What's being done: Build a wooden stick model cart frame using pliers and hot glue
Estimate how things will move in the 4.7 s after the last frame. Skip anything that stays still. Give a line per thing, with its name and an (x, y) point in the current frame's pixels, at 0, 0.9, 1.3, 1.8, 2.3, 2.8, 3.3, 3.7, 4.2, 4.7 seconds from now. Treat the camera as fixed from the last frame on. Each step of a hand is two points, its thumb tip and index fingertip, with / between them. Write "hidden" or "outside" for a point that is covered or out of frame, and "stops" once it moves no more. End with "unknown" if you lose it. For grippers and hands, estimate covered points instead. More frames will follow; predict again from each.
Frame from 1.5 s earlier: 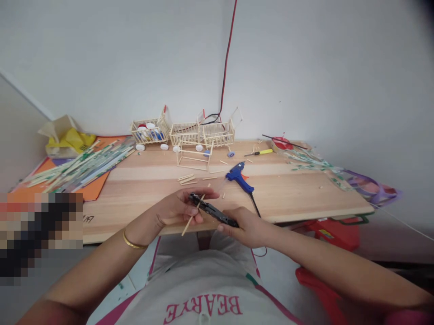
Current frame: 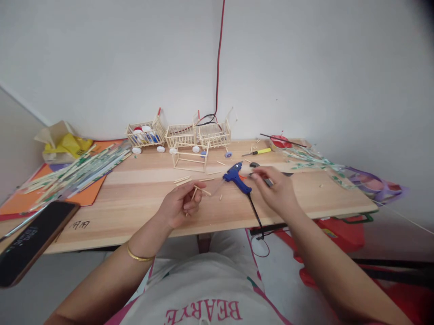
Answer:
thin wooden stick: (191, 200) (200, 203) (201, 205) (198, 202) (205, 197) (205, 196) (202, 193) stops
left hand: (195, 184)/(204, 187) (207, 196)/(209, 186) (207, 197)/(210, 186) (206, 197)/(207, 188) (203, 202)/(206, 204) (201, 205)/(203, 213) (197, 202)/(200, 211) (196, 203)/(199, 212) (197, 203)/(200, 212) (197, 204)/(204, 206)
right hand: (253, 176)/(251, 172) (208, 197)/(210, 192) (206, 197)/(204, 195) (205, 197)/(201, 200) (211, 185)/(212, 187) (211, 185)/(211, 187) (208, 184)/(208, 184) (207, 184)/(206, 185) (205, 185)/(203, 185) (206, 182)/(207, 183)

